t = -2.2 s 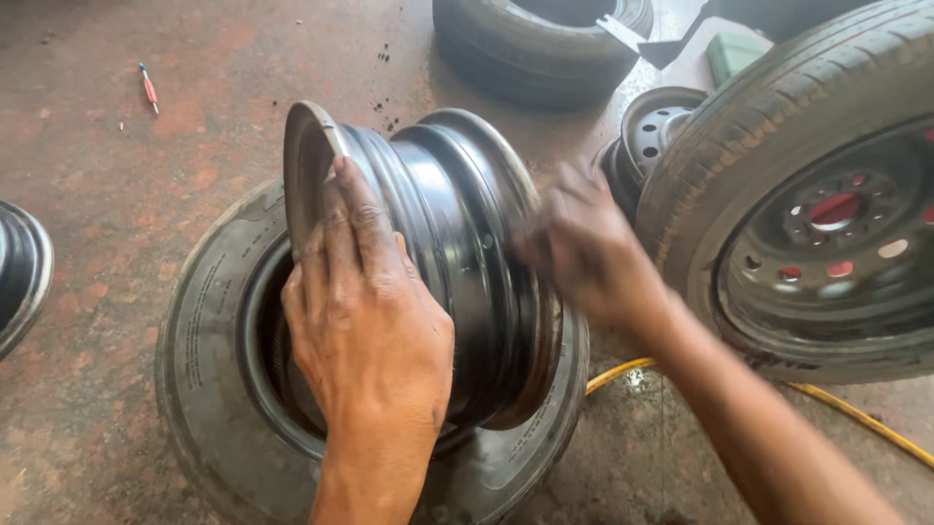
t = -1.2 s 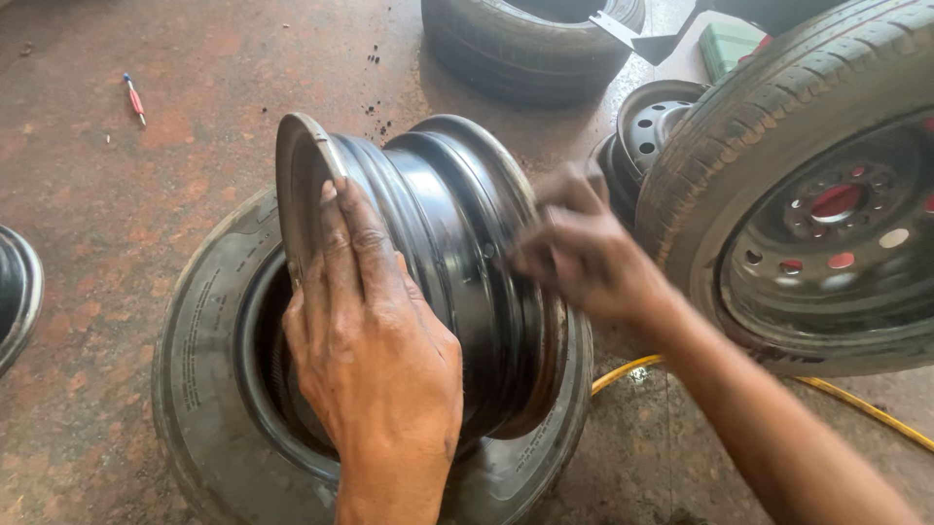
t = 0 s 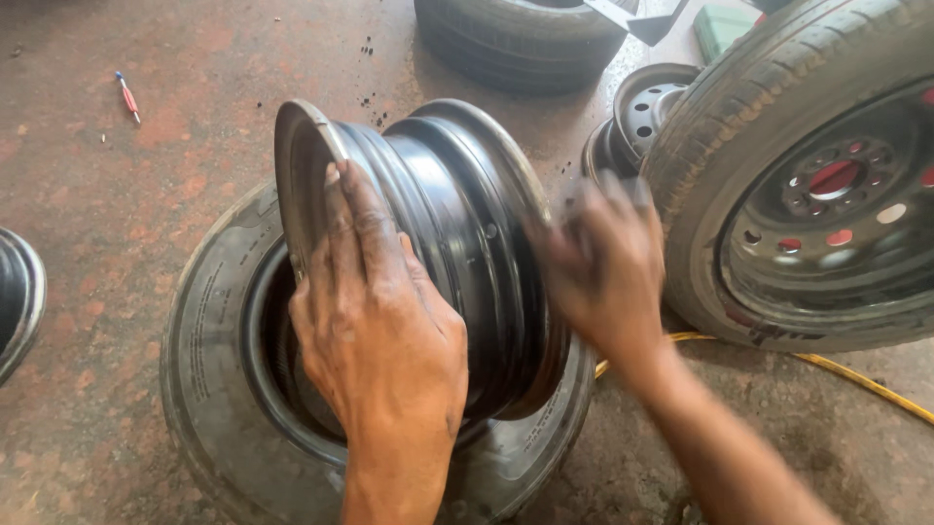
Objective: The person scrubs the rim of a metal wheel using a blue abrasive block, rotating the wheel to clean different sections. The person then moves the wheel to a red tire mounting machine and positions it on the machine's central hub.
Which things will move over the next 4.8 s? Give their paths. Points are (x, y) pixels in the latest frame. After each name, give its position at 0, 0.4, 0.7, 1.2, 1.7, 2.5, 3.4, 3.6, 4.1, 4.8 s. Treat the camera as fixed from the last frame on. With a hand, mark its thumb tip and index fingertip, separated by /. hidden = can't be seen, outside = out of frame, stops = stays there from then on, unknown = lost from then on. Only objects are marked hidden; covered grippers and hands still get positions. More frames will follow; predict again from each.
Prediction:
black steel wheel rim: (423, 262) (428, 249) (440, 258) (481, 257) (501, 260) (509, 265) (505, 255) (510, 257) (508, 255) (453, 191)
small folded abrasive pad: (566, 245) (576, 308) (583, 323) (619, 288) (646, 251) (590, 174) (629, 234) (562, 132) (618, 251) (599, 195)
left hand: (408, 250)/(340, 167) (410, 242)/(346, 162) (420, 238)/(362, 159) (482, 355)/(429, 314) (502, 184)/(442, 176) (479, 253)/(445, 143) (484, 241)/(445, 144) (488, 247)/(449, 151) (476, 245)/(443, 140) (479, 290)/(441, 302)
right hand: (532, 219)/(563, 235) (536, 283)/(563, 283) (544, 296)/(566, 290) (602, 263)/(622, 245) (628, 237)/(613, 217) (577, 178)/(560, 187) (595, 224)/(574, 226) (552, 153)/(536, 154) (593, 244)/(580, 243) (583, 185)/(582, 156)

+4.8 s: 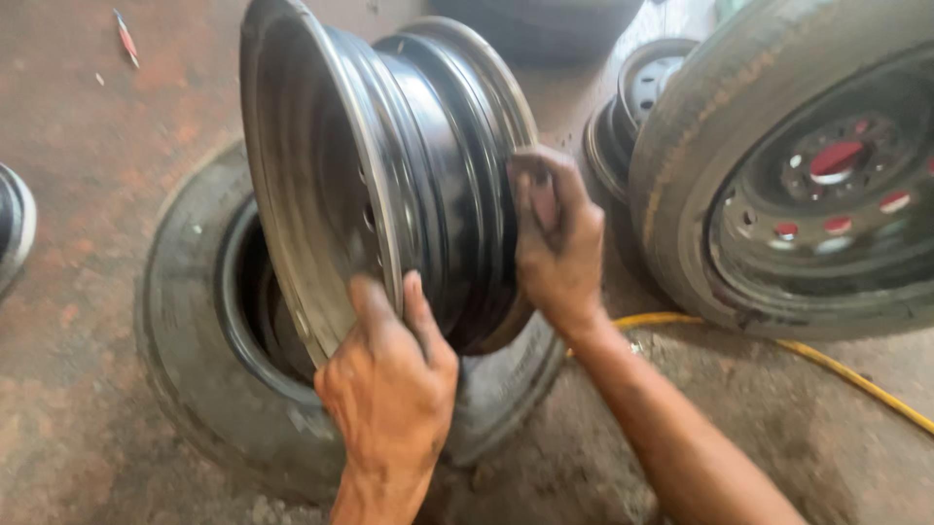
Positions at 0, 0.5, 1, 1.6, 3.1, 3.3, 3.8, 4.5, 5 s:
black steel wheel rim: (391, 187) (396, 257) (403, 241) (411, 231) (419, 253) (418, 240) (410, 241) (400, 244) (400, 240)
small folded abrasive pad: (541, 198) (545, 207) (535, 154) (566, 266) (519, 119) (580, 257) (554, 205) (567, 219) (553, 170)
left hand: (413, 286)/(378, 296) (423, 262)/(395, 138) (416, 259)/(405, 140) (434, 250)/(402, 135) (442, 274)/(420, 163) (450, 267)/(421, 150) (437, 267)/(411, 151) (450, 268)/(416, 147) (456, 275)/(423, 153)
right hand: (527, 187)/(525, 158) (524, 198)/(514, 181) (523, 159)/(508, 162) (535, 256)/(524, 242) (506, 124)/(484, 135) (542, 225)/(525, 217) (546, 198)/(537, 175) (544, 196)/(528, 183) (521, 161)/(517, 140)

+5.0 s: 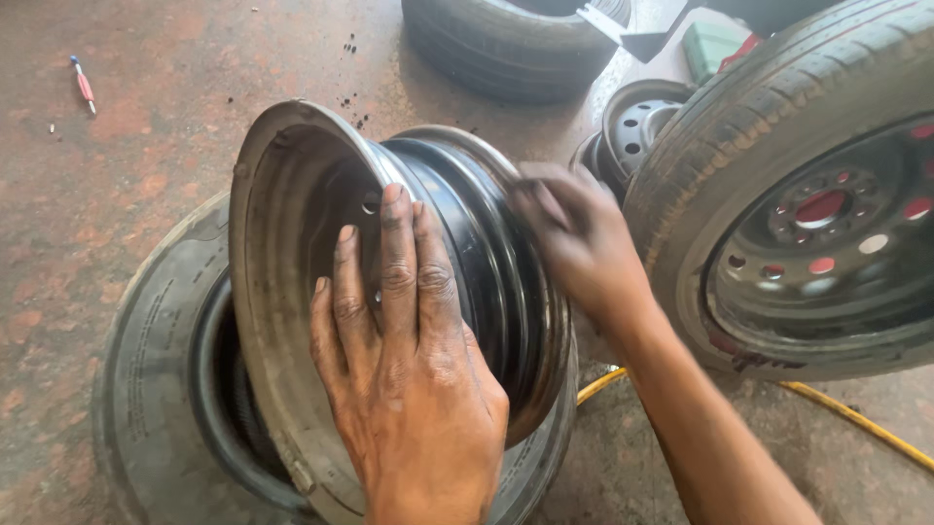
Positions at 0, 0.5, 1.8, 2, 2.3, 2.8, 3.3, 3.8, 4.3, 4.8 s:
black steel wheel rim: (397, 299) (402, 308) (395, 301) (410, 301) (398, 291) (407, 298) (445, 260) (468, 275) (460, 304) (433, 309)
small folded abrasive pad: (546, 204) (511, 144) (558, 220) (498, 127) (585, 296) (593, 394) (646, 259) (627, 175) (601, 211) (586, 240)
left hand: (456, 327)/(418, 208) (465, 336)/(424, 214) (464, 342)/(423, 219) (468, 327)/(434, 211) (459, 323)/(422, 205) (455, 314)/(415, 210) (473, 399)/(452, 436) (462, 232)/(415, 244) (450, 243)/(398, 125) (451, 248)/(401, 126)
right hand: (513, 197)/(507, 173) (488, 151)/(510, 155) (523, 217)/(548, 207) (479, 145)/(491, 122) (550, 261)/(565, 249) (569, 361)/(584, 342) (654, 246)/(661, 230) (615, 203)/(603, 193) (584, 201)/(570, 182) (553, 238)/(573, 241)

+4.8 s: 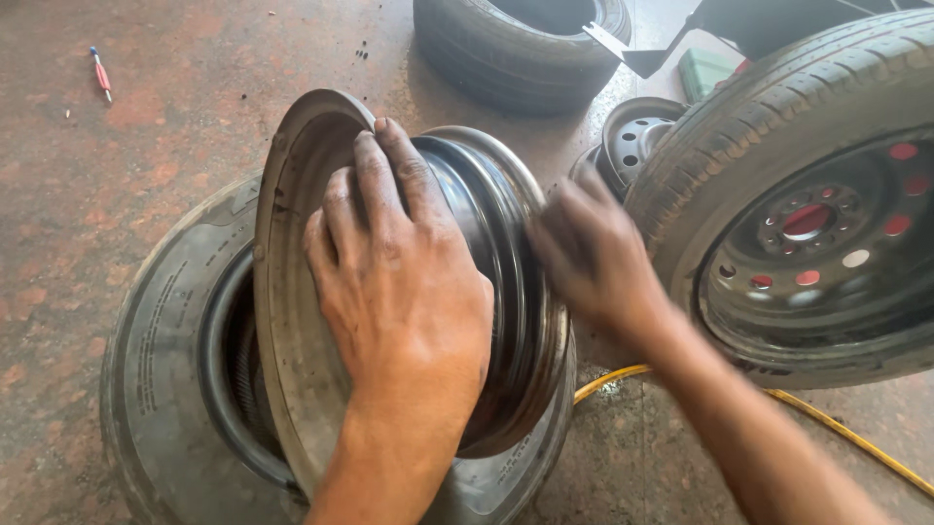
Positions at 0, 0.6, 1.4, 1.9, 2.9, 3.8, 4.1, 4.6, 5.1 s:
black steel wheel rim: (409, 289) (411, 279) (427, 278) (430, 278) (430, 280) (427, 282) (412, 265) (398, 255) (401, 257)
small folded abrasive pad: (555, 230) (497, 136) (501, 136) (537, 163) (524, 151) (536, 160) (568, 320) (486, 135) (503, 131)
left hand: (427, 233)/(381, 117) (429, 229)/(383, 119) (448, 239)/(404, 127) (442, 239)/(394, 125) (451, 241)/(396, 127) (442, 234)/(390, 125) (442, 241)/(371, 165) (382, 190)/(325, 174) (402, 221)/(345, 180)
right hand: (524, 228)/(543, 232) (485, 149)/(498, 141) (495, 145)/(501, 135) (513, 177)/(524, 176) (505, 159)/(522, 162) (516, 168)/(530, 148) (546, 297)/(557, 288) (479, 136)/(496, 112) (498, 152)/(519, 94)

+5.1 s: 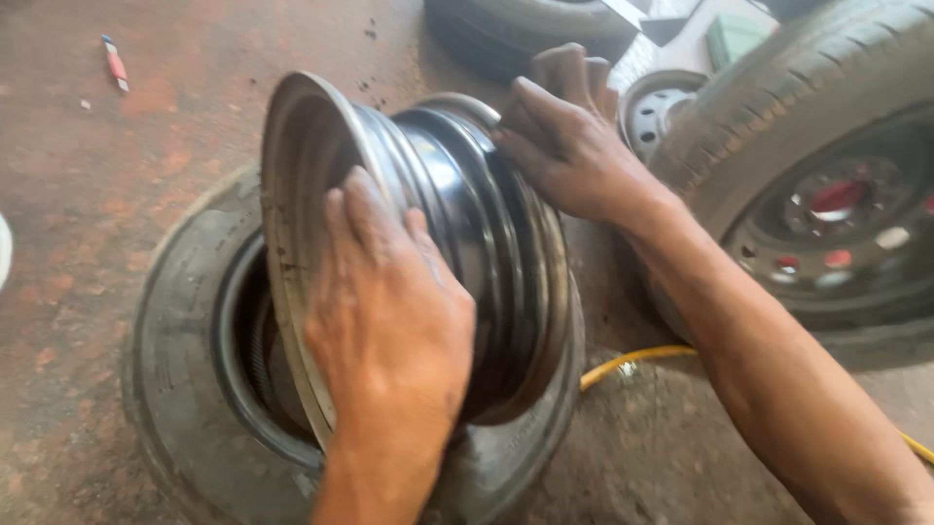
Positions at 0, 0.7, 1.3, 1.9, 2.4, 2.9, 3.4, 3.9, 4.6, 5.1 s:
black steel wheel rim: (412, 260) (387, 253) (398, 260) (392, 255) (394, 271) (396, 269) (377, 262) (376, 283) (405, 275) (425, 240)
small folded abrasive pad: (517, 131) (522, 176) (536, 168) (557, 275) (515, 145) (604, 282) (547, 192) (556, 277) (517, 137) (577, 381)
left hand: (413, 224)/(357, 182) (403, 225)/(359, 193) (425, 234)/(324, 144) (418, 237)/(327, 135) (433, 242)/(345, 141) (431, 233)/(343, 134) (430, 236)/(334, 136) (428, 258)/(330, 158) (433, 262)/(353, 164) (434, 407)/(399, 416)
right hand: (511, 153)/(534, 94) (503, 191)/(525, 141) (513, 186)/(538, 109) (535, 256)/(549, 235) (512, 151)/(515, 103) (598, 251)/(610, 230) (545, 196)/(565, 180) (533, 248)/(556, 216) (502, 148)/(533, 134) (552, 360)/(578, 354)

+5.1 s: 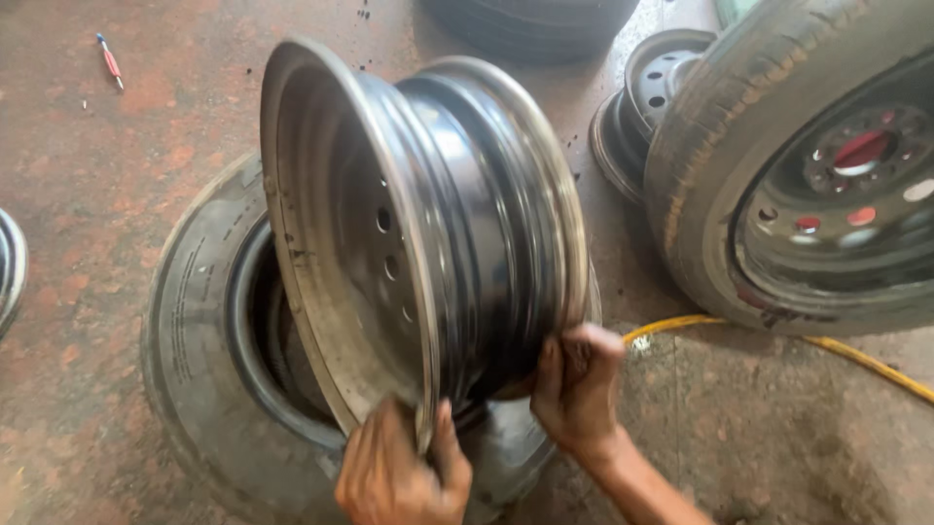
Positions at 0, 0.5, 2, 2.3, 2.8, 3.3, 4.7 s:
black steel wheel rim: (420, 233) (405, 262) (401, 282) (408, 243) (418, 239) (396, 261) (386, 248)
small folded abrasive pad: (572, 359) (566, 323) (480, 131) (578, 339) (547, 134) (534, 154) (559, 231)
left hand: (440, 389)/(406, 401) (419, 266)/(367, 230) (437, 314)/(392, 266) (444, 341)/(389, 330) (456, 190)/(425, 252) (454, 248)/(419, 222) (459, 275)/(422, 241)
right hand: (547, 341)/(571, 333) (534, 295)/(548, 275) (470, 145)/(490, 146) (553, 340)/(578, 312) (541, 124)/(590, 99) (512, 159)/(534, 142) (526, 222)/(546, 211)

